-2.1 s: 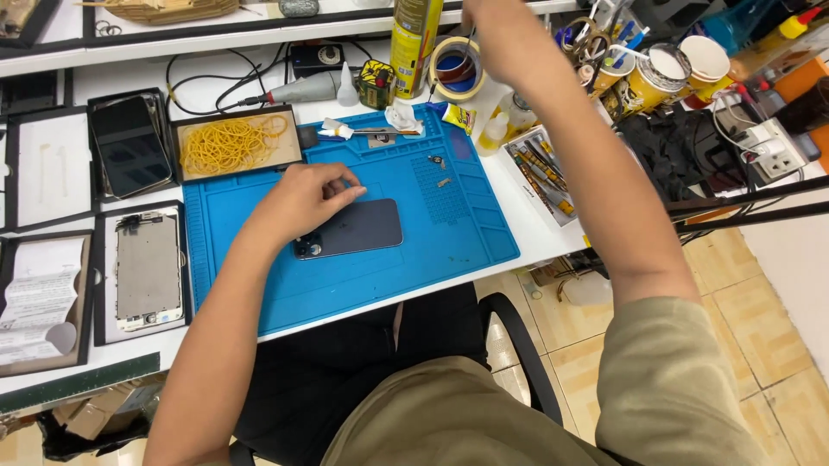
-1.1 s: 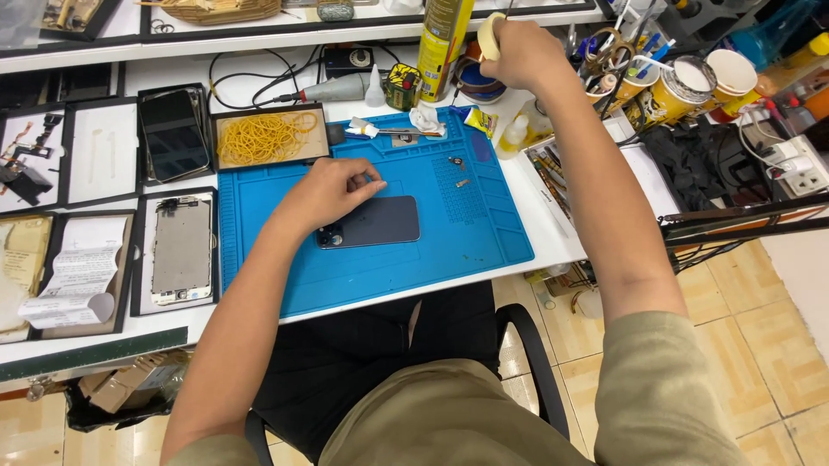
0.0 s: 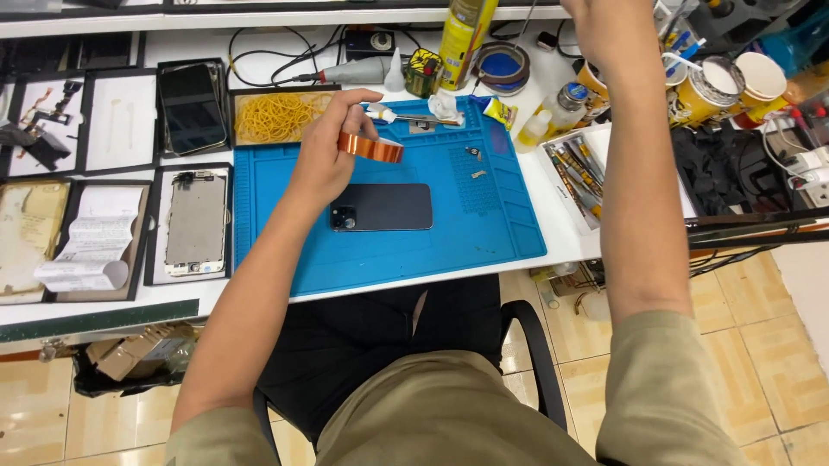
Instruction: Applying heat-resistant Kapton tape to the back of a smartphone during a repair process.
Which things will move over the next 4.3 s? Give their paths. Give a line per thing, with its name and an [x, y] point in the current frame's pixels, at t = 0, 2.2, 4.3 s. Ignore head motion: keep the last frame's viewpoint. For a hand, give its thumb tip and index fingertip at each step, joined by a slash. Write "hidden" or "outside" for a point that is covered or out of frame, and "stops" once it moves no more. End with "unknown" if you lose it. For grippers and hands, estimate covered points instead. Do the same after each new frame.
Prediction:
cream masking tape roll: hidden [622, 11] outside
amber Kapton tape roll: [370, 148] [371, 126] [394, 133]
left hand: [358, 112]/[379, 100] [373, 120]/[378, 100] [376, 129]/[388, 142]
right hand: outside [592, 15]/outside outside

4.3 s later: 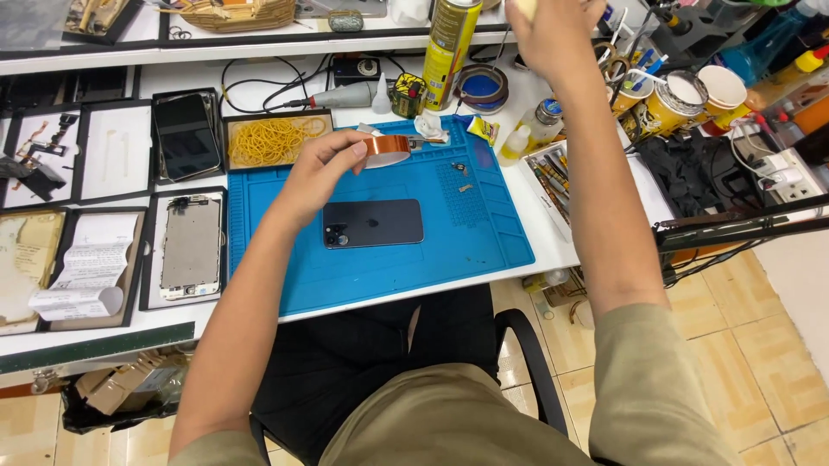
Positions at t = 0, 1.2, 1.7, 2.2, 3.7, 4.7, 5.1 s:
cream masking tape roll: [525, 8] [505, 95] stops
amber Kapton tape roll: [383, 150] [404, 139] [399, 145] [398, 152] stops
left hand: [367, 147]/[378, 159] [387, 154]/[397, 144] [387, 156]/[397, 148] [390, 160]/[401, 150] [386, 162]/[399, 154] [386, 162]/[397, 152] [384, 163]/[392, 148]
right hand: [513, 4]/outside [411, 124]/[402, 128] [414, 124]/[394, 126] [410, 130]/[392, 120] [423, 121]/[398, 130] [397, 142]/[388, 129] [416, 129]/[394, 122]

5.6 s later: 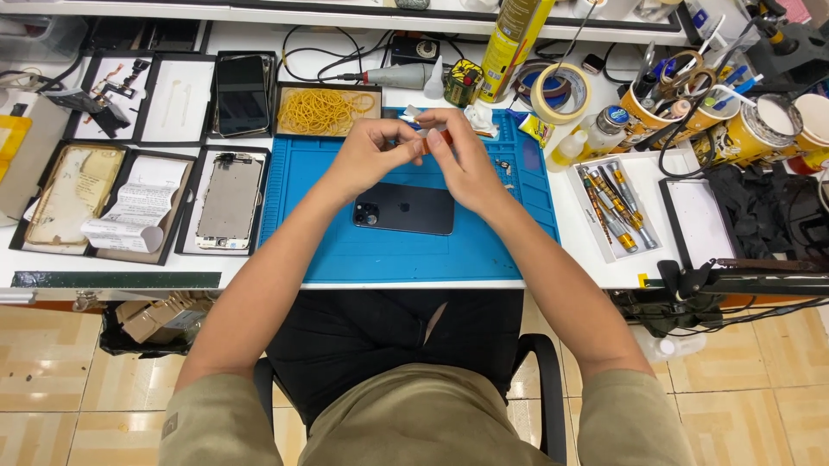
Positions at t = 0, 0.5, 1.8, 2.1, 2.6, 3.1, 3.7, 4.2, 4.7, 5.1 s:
amber Kapton tape roll: [429, 137] [434, 135] [435, 142] [437, 143] [434, 144] [431, 141] [450, 147] [433, 125] [440, 110] [439, 117]
left hand: [424, 145]/[430, 147] [417, 140]/[427, 148] [424, 152]/[435, 155] [424, 151]/[432, 159] [422, 147]/[432, 157] [421, 138]/[432, 151] [426, 150]/[426, 165] [426, 124]/[413, 104] [415, 113]/[409, 109] [408, 110]/[405, 115]
right hand: [434, 131]/[422, 117] [453, 118]/[428, 117] [444, 127]/[427, 118] [433, 130]/[421, 121] [435, 129]/[420, 125] [437, 124]/[422, 117] [449, 140]/[438, 128] [444, 143]/[434, 144] [425, 139]/[427, 138] [419, 141]/[430, 138]

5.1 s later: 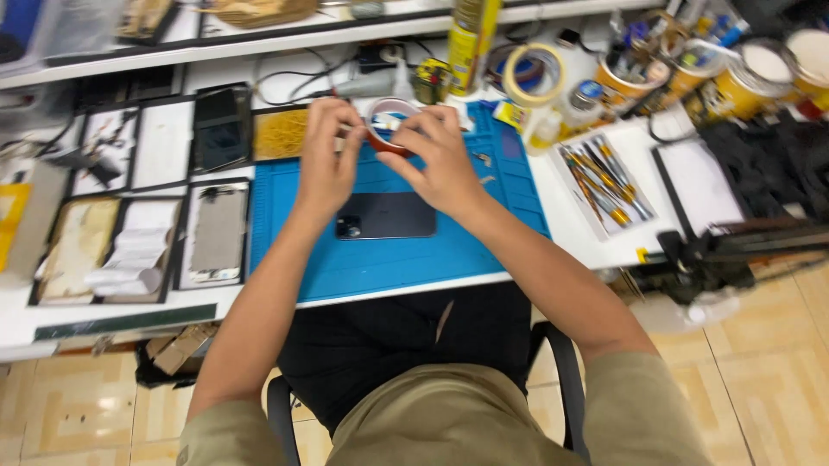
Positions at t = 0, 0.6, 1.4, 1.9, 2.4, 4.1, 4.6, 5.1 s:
amber Kapton tape roll: [392, 126] [387, 155] [383, 170] [385, 168] [382, 171] [371, 168] [368, 167] [348, 147]
left hand: [359, 124]/[357, 130] [365, 133]/[364, 131] [372, 147]/[366, 144] [377, 149]/[370, 147] [372, 146]/[365, 145] [361, 139]/[360, 131] [357, 142]/[355, 128] [340, 120]/[336, 121]
right hand: [378, 153]/[389, 148] [596, 137]/[596, 139] [584, 168]/[588, 155] [596, 169]/[596, 157] [597, 169]/[599, 153] unknown

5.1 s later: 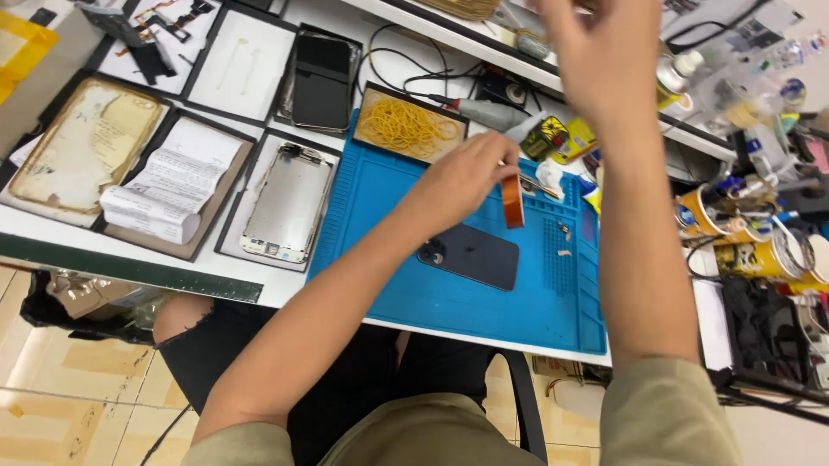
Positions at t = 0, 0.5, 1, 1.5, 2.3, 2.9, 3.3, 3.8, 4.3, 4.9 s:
amber Kapton tape roll: [512, 199] [540, 188] [568, 183] [564, 188] [554, 197] [556, 198] [549, 184] [558, 249] [553, 260] [546, 246]
left hand: [520, 172]/[511, 168] [520, 154]/[517, 157] [547, 162]/[553, 153] [538, 161]/[537, 164] [530, 162]/[523, 168] [540, 158]/[546, 155] [533, 139]/[535, 142] [486, 202]/[482, 211] [489, 215]/[482, 221] [462, 209]/[455, 221]
right hand: outside/[535, 8] [535, 211]/[544, 198] [558, 212]/[559, 214] [557, 216]/[557, 221] [556, 227]/[555, 242] [548, 223]/[544, 239] [536, 227]/[547, 216] [567, 268]/[574, 252] [559, 287]/[561, 262] [553, 263]/[551, 242]

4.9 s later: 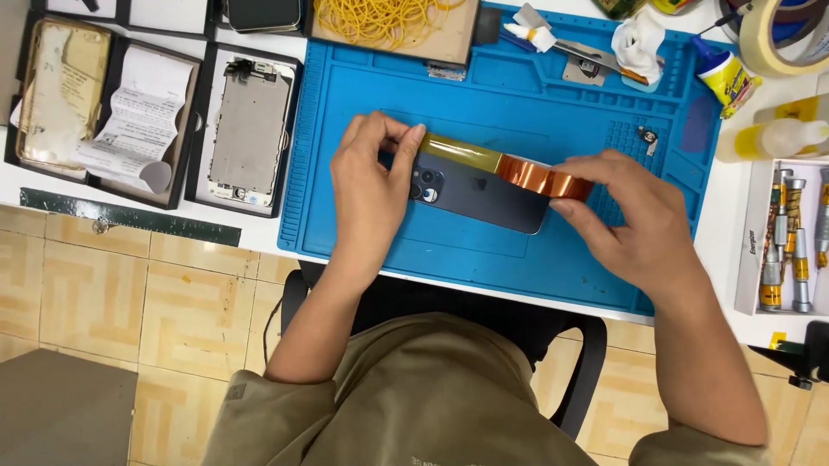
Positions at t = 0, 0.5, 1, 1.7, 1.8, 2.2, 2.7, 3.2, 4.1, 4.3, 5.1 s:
amber Kapton tape roll: [544, 179] [556, 219] [562, 156] [554, 187] [550, 183] [546, 187] [546, 179] [545, 181] [529, 179] [544, 178] [551, 183]
left hand: [418, 130]/[409, 149] [420, 170]/[411, 181] [400, 177]/[373, 150] [449, 237]/[451, 154] [455, 234]/[460, 156] [451, 219]/[452, 152] unknown

